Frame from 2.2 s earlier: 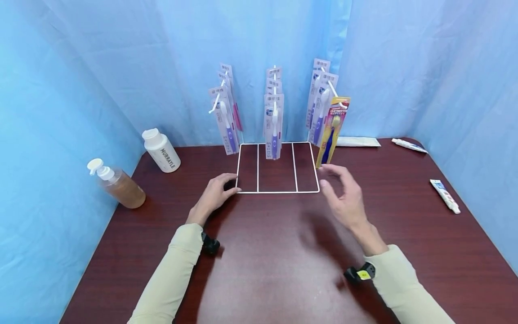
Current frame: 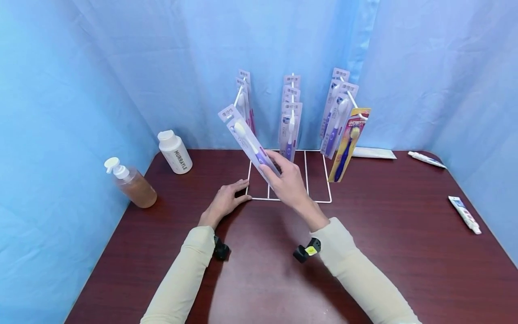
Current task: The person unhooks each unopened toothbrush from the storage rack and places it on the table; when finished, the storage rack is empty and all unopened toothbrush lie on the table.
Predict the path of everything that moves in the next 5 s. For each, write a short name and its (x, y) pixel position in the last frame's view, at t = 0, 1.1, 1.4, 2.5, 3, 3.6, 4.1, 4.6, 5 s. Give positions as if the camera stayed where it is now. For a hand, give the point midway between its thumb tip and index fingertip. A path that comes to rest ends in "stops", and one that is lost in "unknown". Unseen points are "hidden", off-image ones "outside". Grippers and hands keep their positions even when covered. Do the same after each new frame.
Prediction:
packaged purple toothbrush: (250, 143) (280, 184) (280, 195) (272, 234) (269, 236) stops
right hand: (264, 159) (288, 191) (287, 200) (282, 237) (282, 240) (269, 196) (251, 159) (253, 128) (250, 118)

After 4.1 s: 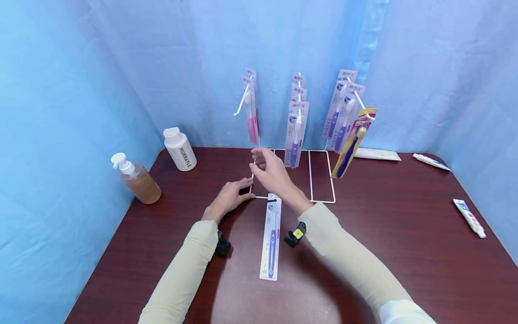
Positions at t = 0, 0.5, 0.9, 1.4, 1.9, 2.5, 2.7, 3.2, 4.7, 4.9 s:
packaged pink toothbrush: (251, 111) (251, 111) (249, 114) (253, 127) (259, 139) (263, 155) (269, 165) (286, 210) (288, 243) (288, 243)
right hand: (256, 158) (258, 127) (256, 117) (262, 124) (271, 137) (271, 151) (278, 161) (293, 203) (293, 212) (280, 192)

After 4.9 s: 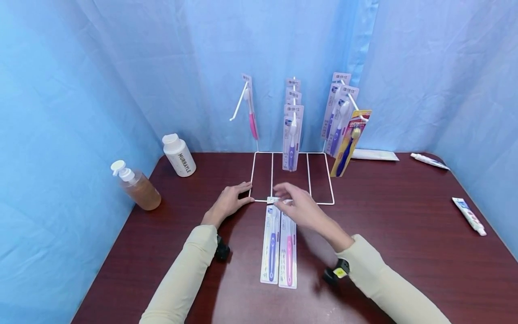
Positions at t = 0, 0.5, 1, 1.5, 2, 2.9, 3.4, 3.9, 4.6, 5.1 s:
packaged pink toothbrush: (251, 107) (251, 107) (251, 107) (249, 106) (248, 111) (257, 142) (253, 154) (286, 194) (304, 244) (303, 244)
right hand: (278, 195) (255, 155) (254, 133) (258, 116) (257, 115) (266, 140) (262, 156) (293, 193) (313, 235) (313, 222)

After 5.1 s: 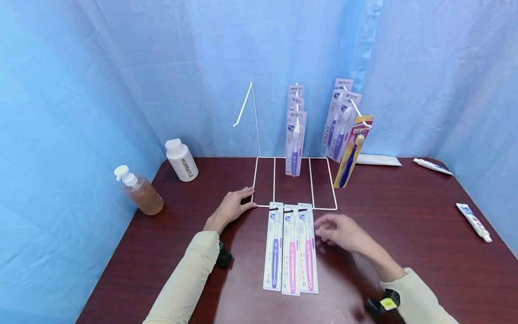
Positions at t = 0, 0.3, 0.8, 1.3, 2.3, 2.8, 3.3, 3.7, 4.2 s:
packaged purple toothbrush: (295, 144) (295, 144) (294, 150) (301, 172) (327, 248) stops
packaged pink toothbrush: hidden hidden hidden (302, 128) (302, 128) (302, 128) (302, 128) (294, 136) (300, 168)
right hand: (318, 226) (309, 173) (301, 153) (310, 174) (334, 234) (322, 206) (304, 143) (299, 139) (304, 168)

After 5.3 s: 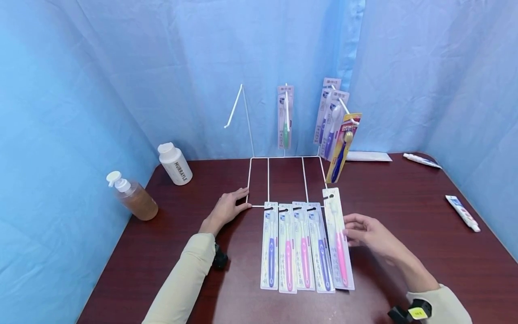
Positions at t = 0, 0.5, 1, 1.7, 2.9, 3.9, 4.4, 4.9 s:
packaged green toothbrush: (285, 118) (285, 118) (285, 118) (285, 118) (290, 165) (355, 234) (356, 246) (356, 248)
right hand: (342, 225) (342, 232) (317, 208) (294, 144) (299, 162) (357, 220) (358, 231) (357, 207)

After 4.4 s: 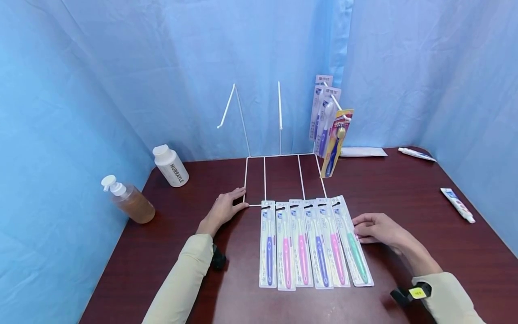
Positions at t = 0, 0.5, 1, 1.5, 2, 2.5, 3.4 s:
blue toothbrush in yellow pack: (337, 144) (337, 144) (336, 147) (355, 162) (375, 220) (368, 241) (368, 244)
right hand: (354, 227) (353, 203) (341, 149) (360, 165) (381, 210) (373, 229) (335, 130)

